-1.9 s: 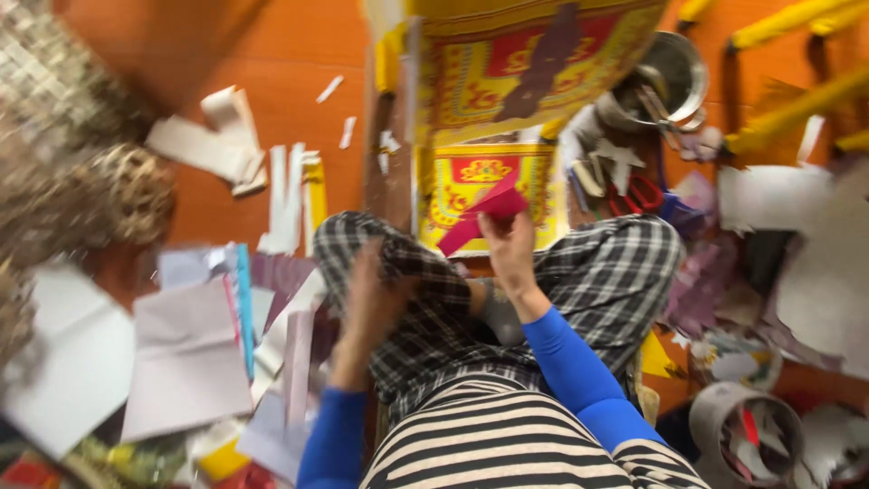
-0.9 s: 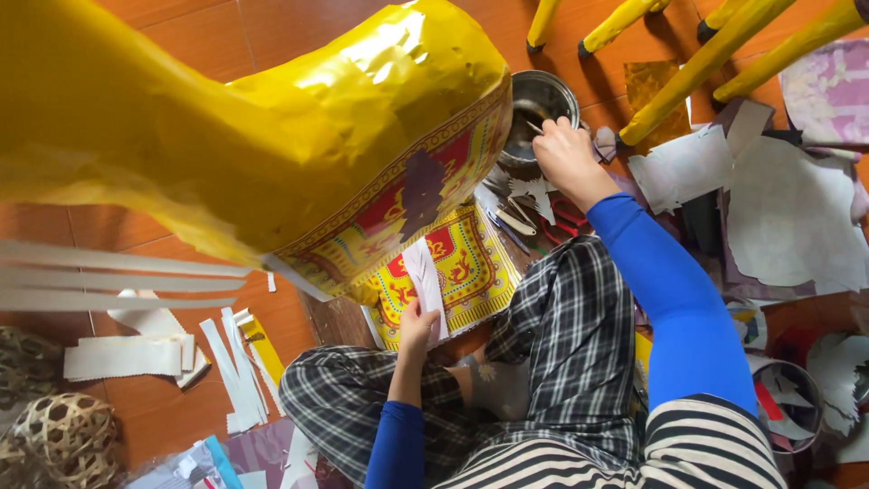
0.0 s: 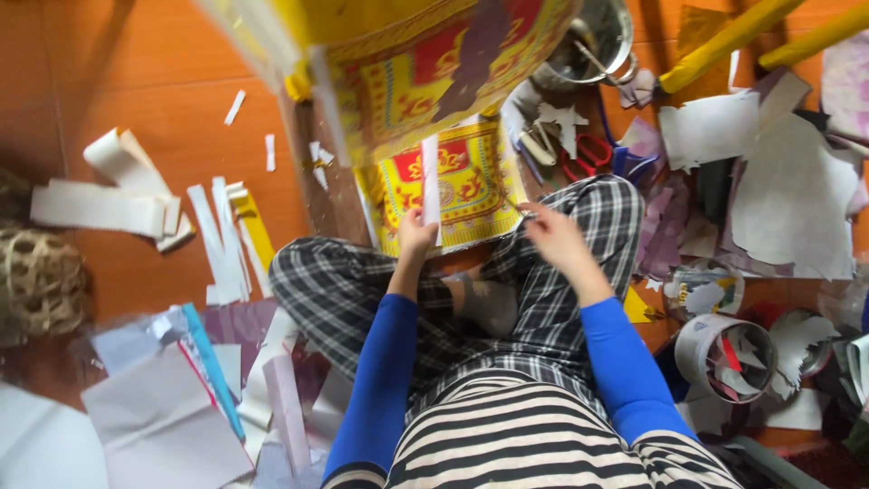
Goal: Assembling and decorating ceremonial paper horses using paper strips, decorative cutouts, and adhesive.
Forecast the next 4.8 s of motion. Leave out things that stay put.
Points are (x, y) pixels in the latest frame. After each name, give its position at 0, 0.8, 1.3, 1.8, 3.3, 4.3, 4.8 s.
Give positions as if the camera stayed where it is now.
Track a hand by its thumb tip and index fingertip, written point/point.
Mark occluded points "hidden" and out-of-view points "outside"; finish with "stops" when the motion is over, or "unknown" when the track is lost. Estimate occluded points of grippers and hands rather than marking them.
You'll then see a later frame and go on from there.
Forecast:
wooden glue brush: (516, 204) (455, 203) (455, 235) (466, 266) (417, 196) (417, 201) (418, 205)
left hand: (435, 224)/(426, 211) (435, 228)/(428, 216) (435, 229)/(434, 216) (434, 220)/(434, 212) (419, 213)/(426, 220) stops
right hand: (529, 223)/(522, 205) (489, 240)/(471, 216) (489, 273)/(477, 254) (497, 295)/(489, 275) (442, 221)/(438, 212) (450, 234)/(437, 214) (452, 238)/(440, 222)

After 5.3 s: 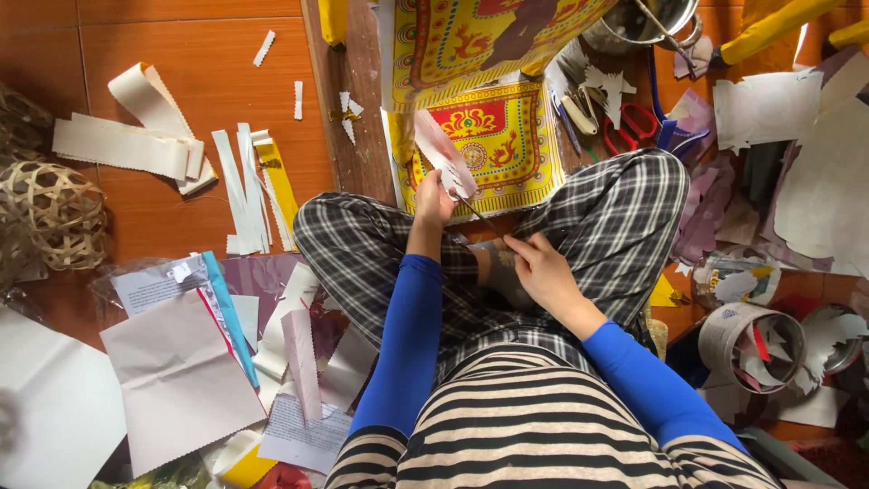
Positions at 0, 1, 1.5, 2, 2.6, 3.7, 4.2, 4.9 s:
pink fringed paper strip: (444, 155) (442, 150) (454, 142) (466, 223) hidden hidden hidden hidden
wooden glue brush: (479, 216) (619, 146) (731, 90) stops
left hand: (439, 168)/(447, 165) (441, 165)/(451, 161) (458, 173)/(472, 170) (451, 238)/(447, 202) unknown
right hand: (516, 255)/(506, 237) (585, 208)/(578, 195) (520, 181)/(511, 169) (515, 239)/(501, 242) unknown

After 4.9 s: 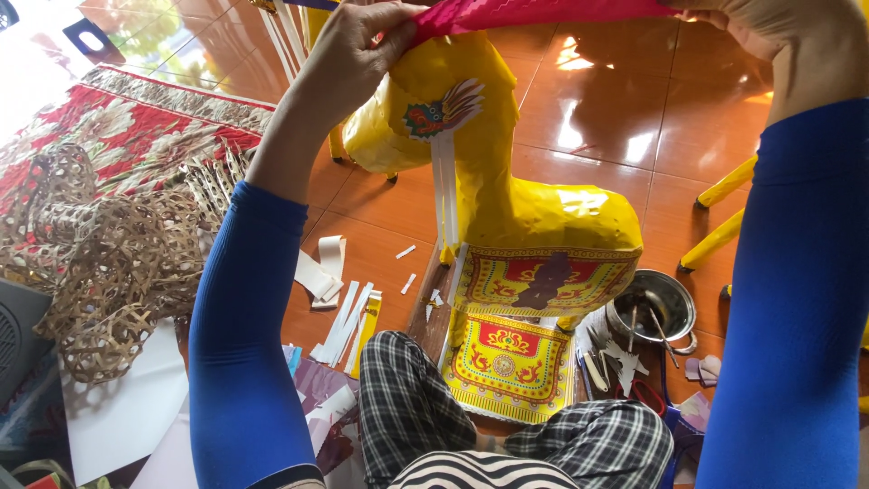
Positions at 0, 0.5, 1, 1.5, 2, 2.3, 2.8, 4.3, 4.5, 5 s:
pink fringed paper strip: (540, 9) (536, 23) (520, 41) (508, 59) (514, 69) (516, 76) (517, 77) (514, 70) (516, 71) (507, 91)
left hand: (417, 29)/(435, 10) (413, 34)/(419, 23) (418, 25)/(421, 17) (418, 33)/(419, 21) (415, 32)/(425, 18) (415, 37)/(427, 23) (418, 41)/(427, 23) (409, 43)/(416, 30) (409, 41)/(420, 25) unknown
right hand: (726, 13)/outside (669, 23)/(670, 4) (610, 86)/(607, 74) (548, 138)/(545, 132) (519, 151)/(515, 143) (515, 156)/(509, 148) (511, 169)/(507, 151) (518, 166)/(531, 131) (519, 161)/(531, 129) (546, 202)/(556, 179)

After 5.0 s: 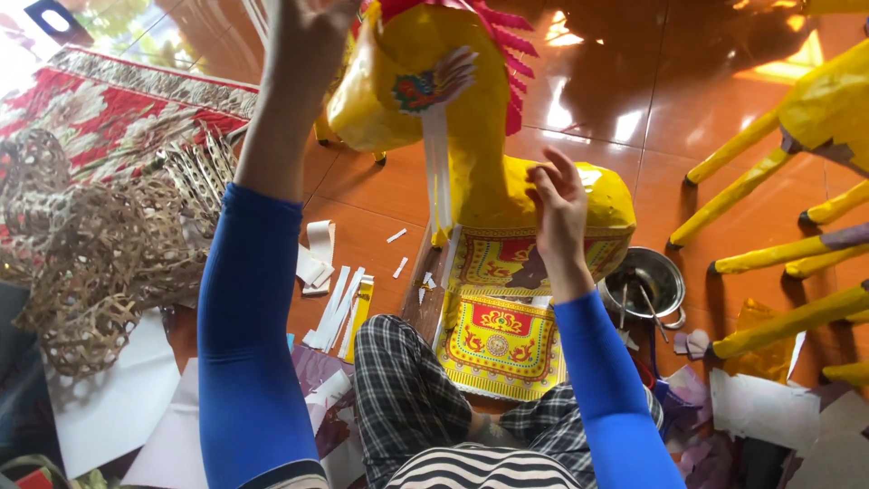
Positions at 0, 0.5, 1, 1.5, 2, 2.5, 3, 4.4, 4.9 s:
pink fringed paper strip: (488, 56) (474, 85) stops
yellow paper horse: (502, 201) (502, 201) (545, 210) (587, 194) (528, 163) (544, 213) (529, 211) (526, 205) (520, 213)
wooden glue brush: (623, 303) (623, 303) (623, 303) (623, 303) (623, 303) hidden hidden (713, 269) (676, 157)
right hand: (537, 173)/(546, 148) (536, 254)/(530, 239) (471, 330)/(470, 323) (453, 204)/(492, 197) (458, 244)/(460, 224) (567, 256)/(572, 237) (638, 258)/(629, 250) (677, 328)/(673, 313) (652, 248)/(645, 230)

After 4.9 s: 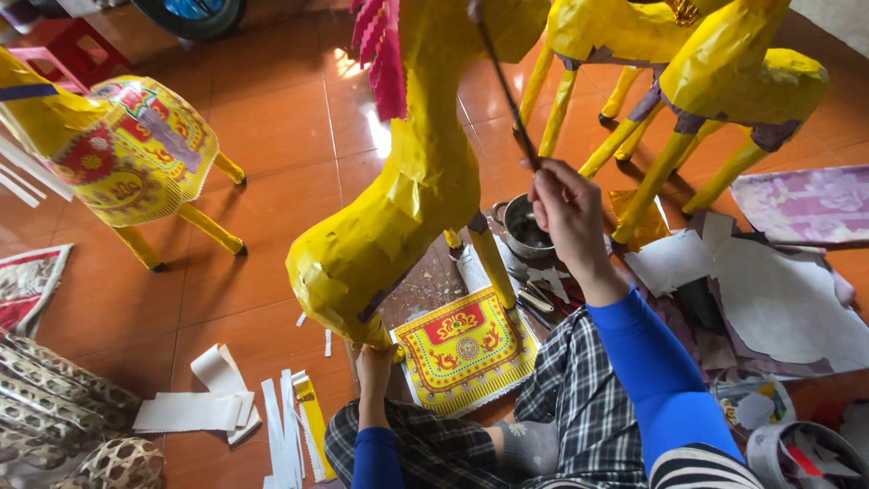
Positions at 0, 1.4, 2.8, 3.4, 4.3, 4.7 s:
yellow paper horse: (394, 217) (385, 244) (409, 233) (402, 231) (410, 227) (400, 227)
wooden glue brush: (506, 92) (550, 227) (517, 274) (415, 323) (490, 272) (495, 254)
left hand: (396, 344)/(380, 336) (393, 355)/(382, 353) (396, 357)/(380, 347) (389, 362)/(369, 341) (394, 356)/(385, 350) (395, 350)/(385, 346)
right hand: (537, 174)/(521, 164) (570, 243)/(570, 240) (549, 315)/(541, 289) (443, 345)/(435, 328) (491, 308)/(494, 306) (507, 274)/(509, 273)

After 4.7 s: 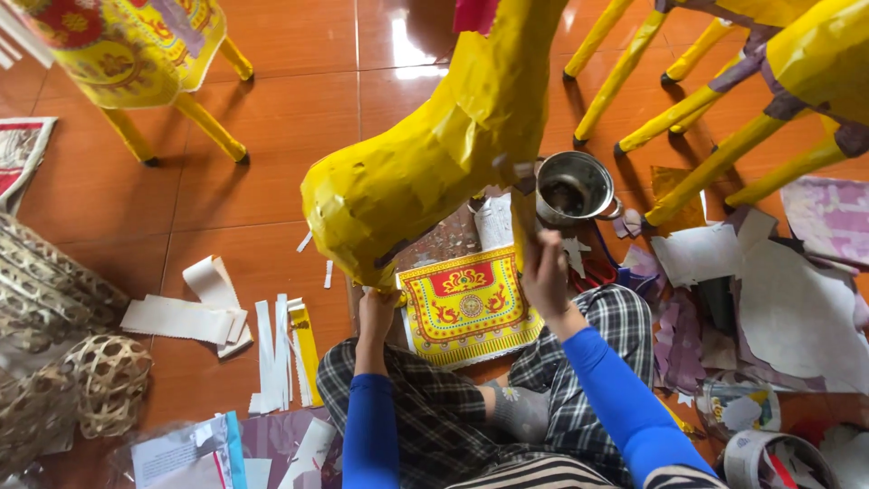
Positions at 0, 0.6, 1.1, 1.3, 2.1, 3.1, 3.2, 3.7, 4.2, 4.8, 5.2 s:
yellow paper horse: (428, 163) (418, 170) (411, 174) (404, 203) stops
wooden glue brush: (531, 215) (598, 180) (586, 174) (574, 191) (598, 229) (485, 314) (468, 291) (503, 323) (572, 301) (556, 223) hidden
left hand: (398, 290)/(389, 284) (401, 291)/(392, 289) (418, 312)/(408, 316) (439, 314)/(432, 304) (454, 334)/(445, 293) (451, 343)/(436, 297) (450, 341)/(435, 296) (451, 346)/(436, 296) (445, 342)/(435, 303) (253, 404)/(253, 407) (241, 488)/(240, 480)
right hand: (537, 238)/(539, 236) (599, 195)/(608, 189) (599, 188)/(600, 188) (590, 199)/(591, 198) (623, 256)/(615, 257) (520, 346)/(502, 318) (503, 322)/(490, 297) (531, 360)/(521, 330) (574, 330)/(571, 309) (579, 226)/(574, 213) (542, 264)/(545, 269)

